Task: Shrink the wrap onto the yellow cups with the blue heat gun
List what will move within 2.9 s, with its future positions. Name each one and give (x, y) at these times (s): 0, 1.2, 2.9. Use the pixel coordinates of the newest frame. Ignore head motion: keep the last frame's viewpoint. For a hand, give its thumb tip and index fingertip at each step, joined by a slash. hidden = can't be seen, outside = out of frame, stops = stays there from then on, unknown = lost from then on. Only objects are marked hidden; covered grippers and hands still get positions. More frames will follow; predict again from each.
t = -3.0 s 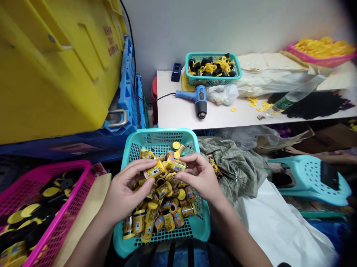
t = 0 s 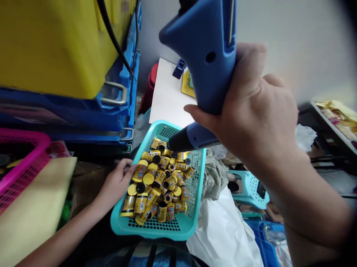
right hand: (185, 111)/(211, 64) (183, 113)/(221, 75) unknown

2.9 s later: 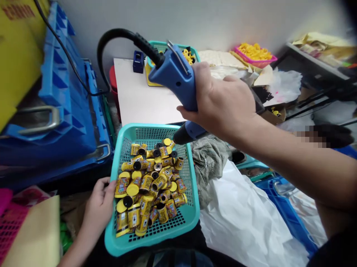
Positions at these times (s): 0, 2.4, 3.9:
blue heat gun: hidden (200, 89) (214, 112)
left hand: (116, 179)/(116, 182) (138, 156)/(138, 146) (109, 173)/(112, 170)

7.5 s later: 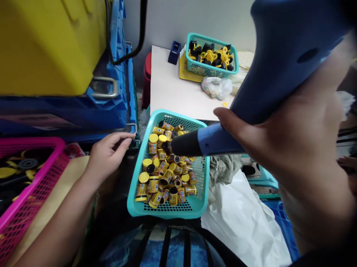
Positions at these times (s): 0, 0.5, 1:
blue heat gun: (257, 100) (227, 114) (241, 112)
right hand: (216, 115)/(298, 51) (211, 140)/(235, 93) (210, 140)/(255, 86)

